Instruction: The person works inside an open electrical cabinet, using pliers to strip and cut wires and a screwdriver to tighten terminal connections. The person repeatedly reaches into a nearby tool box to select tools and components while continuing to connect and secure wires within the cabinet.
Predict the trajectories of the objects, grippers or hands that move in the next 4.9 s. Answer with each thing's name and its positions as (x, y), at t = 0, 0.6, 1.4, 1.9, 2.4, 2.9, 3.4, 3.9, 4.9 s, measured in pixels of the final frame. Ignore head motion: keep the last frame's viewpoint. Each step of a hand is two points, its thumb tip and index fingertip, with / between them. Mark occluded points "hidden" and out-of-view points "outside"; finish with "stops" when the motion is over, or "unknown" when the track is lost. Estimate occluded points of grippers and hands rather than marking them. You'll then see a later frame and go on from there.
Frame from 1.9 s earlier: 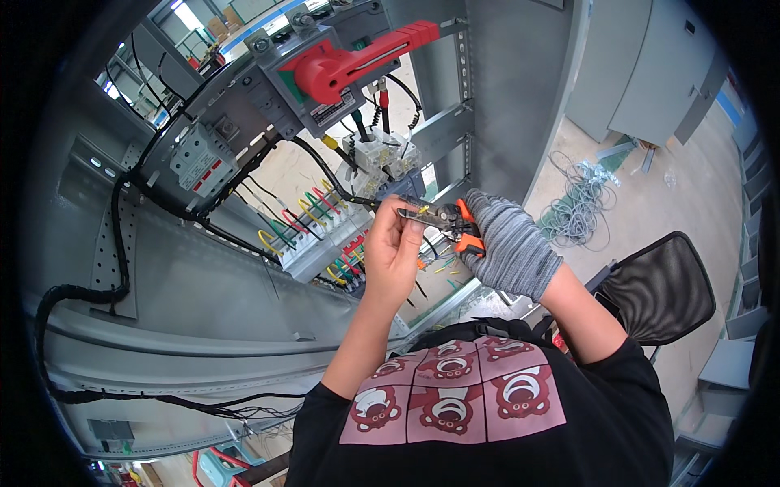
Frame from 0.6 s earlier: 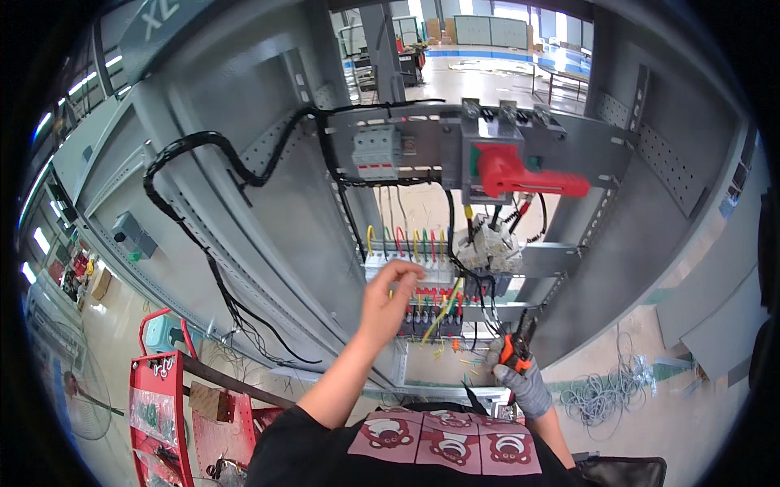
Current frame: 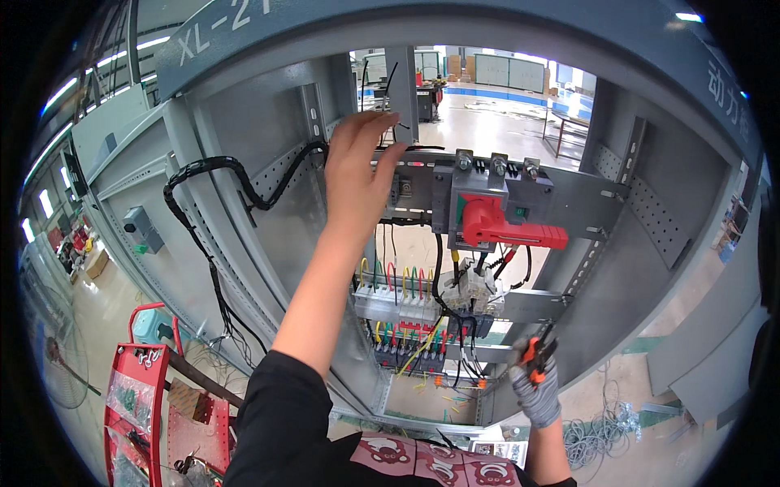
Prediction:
orange-handled wire stripper: (536, 352) (537, 163) (441, 157) (442, 154) (449, 140) (454, 127) (455, 127) (454, 121) (451, 86)
thin black wire: (418, 146) (420, 101) (389, 147) (390, 142) (395, 124) (400, 114) (402, 108) (407, 101) (400, 122)
left hand: (393, 140)/(391, 124) (426, 103)/(430, 101) (393, 145)/(395, 140) (399, 139)/(403, 136) (407, 123)/(413, 126) (409, 116)/(418, 116) (409, 114)/(413, 120) (413, 110)/(419, 112) (402, 81)/(404, 83)
right hand: (509, 370)/(518, 345) (533, 187)/(548, 150) (453, 182)/(465, 125) (458, 177)/(469, 132) (466, 168)/(470, 119) (466, 150)/(473, 102) (462, 151)/(470, 112) (452, 149)/(453, 144) (455, 107)/(463, 90)

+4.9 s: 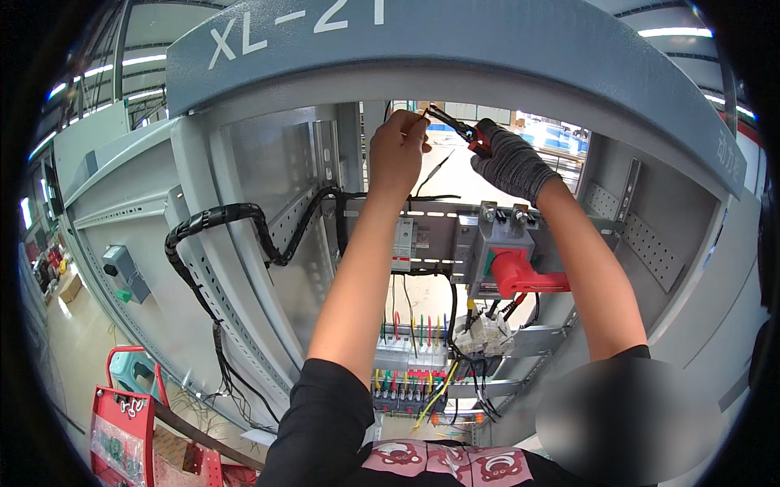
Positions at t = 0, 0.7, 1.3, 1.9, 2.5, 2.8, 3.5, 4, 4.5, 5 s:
orange-handled wire stripper: (470, 135) (453, 146) (458, 147) (454, 142) (453, 145) (456, 146) (457, 145) (494, 124) (450, 133) (479, 131)
thin black wire: (418, 122) (412, 136) (414, 132) (410, 129) (411, 132) (413, 132) (420, 128) (428, 122) (438, 152) (393, 176)
left hand: (425, 127)/(425, 128) (424, 136)/(427, 137) (426, 136)/(430, 141) (419, 136)/(424, 140) (423, 134)/(427, 138) (424, 137)/(428, 139) (423, 137)/(432, 135) (427, 129)/(434, 130) (441, 152)/(437, 154) (387, 119)/(385, 98)
right hand: (475, 157)/(480, 139) (470, 167)/(470, 130) (472, 165)/(473, 137) (468, 159)/(473, 132) (468, 170)/(474, 135) (472, 164)/(475, 127) (456, 174)/(449, 169) (483, 146)/(485, 130) (454, 144)/(445, 124) (480, 148)/(486, 132)

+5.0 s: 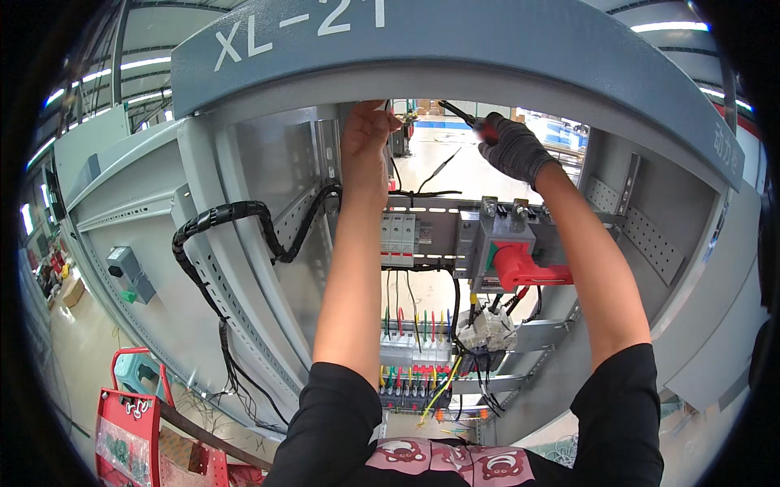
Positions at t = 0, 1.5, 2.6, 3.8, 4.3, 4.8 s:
orange-handled wire stripper: (480, 127) (437, 138) (443, 141) (513, 122) (582, 192) (655, 312)
thin black wire: (386, 110) (406, 145) (409, 132) (432, 120) (392, 120) (388, 168)
left hand: (389, 117)/(387, 96) (404, 120)/(409, 121) (400, 120)/(407, 114) (424, 117)/(420, 118) (393, 131)/(375, 112) (371, 338)/(371, 330)
right hand: (481, 144)/(487, 128) (443, 158)/(451, 128) (435, 151)/(434, 154) (510, 126)/(503, 102) (587, 183)/(590, 152) (629, 300)/(647, 278)

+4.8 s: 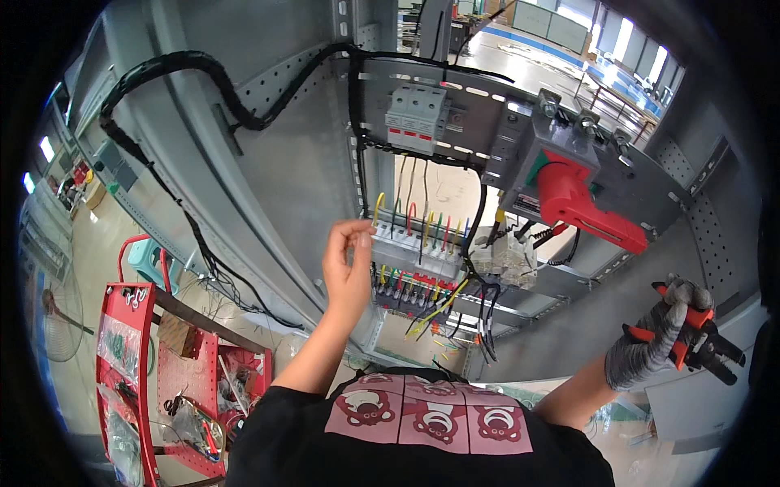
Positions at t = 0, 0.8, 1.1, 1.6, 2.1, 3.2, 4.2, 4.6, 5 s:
orange-handled wire stripper: (692, 337) (489, 288) (481, 267) (462, 252) (462, 251) (477, 252) (465, 259) (532, 312) (525, 324)
thin black wire: (425, 201) (438, 208) (434, 201) (424, 198) (426, 195) (433, 194) (434, 188) (437, 196) (430, 199)
left hand: (365, 235)/(368, 225) (443, 236)/(455, 230) (445, 235)/(454, 228) (433, 226)/(435, 223) (434, 225)/(435, 223) (445, 228)/(452, 227) (446, 221)/(449, 225) (441, 224)/(449, 225) (397, 214)/(406, 203)
right hand: (675, 304)/(700, 289) (483, 301)/(509, 265) (483, 281)/(506, 251) (460, 271)/(485, 241) (456, 270)/(484, 240) (472, 265)/(489, 245) (438, 279)/(445, 257) (500, 298)/(522, 277) (487, 318)/(513, 294)

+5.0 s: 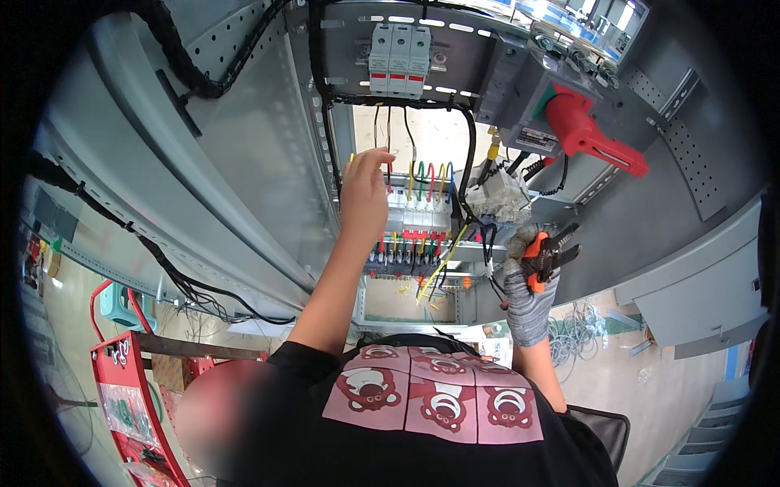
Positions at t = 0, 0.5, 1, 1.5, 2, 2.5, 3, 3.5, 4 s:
orange-handled wire stripper: (542, 259) (511, 229) (474, 178) (456, 174) (455, 172) (456, 174) (463, 176) (470, 197) (536, 226)
thin black wire: (389, 134) (390, 145) (432, 137) (409, 138) (409, 137) (413, 140) (420, 139) (433, 148) (400, 143)
left hand: (377, 172)/(385, 158) (393, 178)/(405, 157) (436, 150)/(439, 143) (423, 151)/(427, 147) (426, 151)/(424, 150) (426, 154)/(423, 153) (431, 153)/(426, 158) (435, 149)/(442, 153) (359, 165)/(369, 147)
right hand: (503, 261)/(523, 231) (491, 236)/(505, 204) (472, 197)/(489, 163) (456, 195)/(475, 165) (454, 196)/(472, 165) (456, 196)/(471, 168) (462, 196)/(479, 167) (460, 214)/(458, 188) (507, 236)/(523, 191)

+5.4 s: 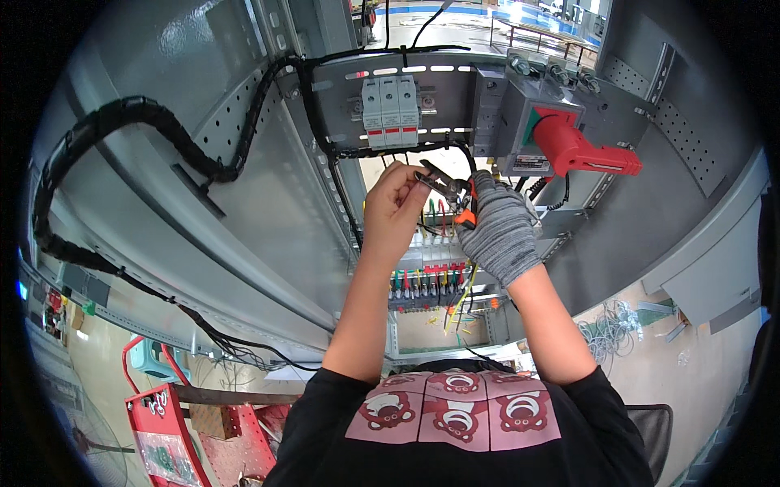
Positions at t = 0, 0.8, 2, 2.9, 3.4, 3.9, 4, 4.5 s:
orange-handled wire stripper: (461, 198) (459, 201) (460, 204) (542, 272) (466, 355) (528, 431) (523, 459) (529, 475)
thin black wire: (406, 174) (408, 172) (413, 176) (422, 175) hidden hidden hidden hidden
left hand: (426, 186)/(427, 180) (428, 188)/(422, 191) (426, 185)/(423, 189) (427, 181)/(430, 174) (377, 178)/(372, 173) (423, 223)/(396, 205) (502, 272)/(488, 249) (511, 431)/(516, 431)
right hand: (464, 221)/(478, 182) (463, 223)/(475, 187) (454, 226)/(460, 200) (519, 293)/(536, 241) (467, 369)/(474, 347) (521, 437)/(528, 433) (518, 458)/(525, 458) (522, 474)/(536, 481)

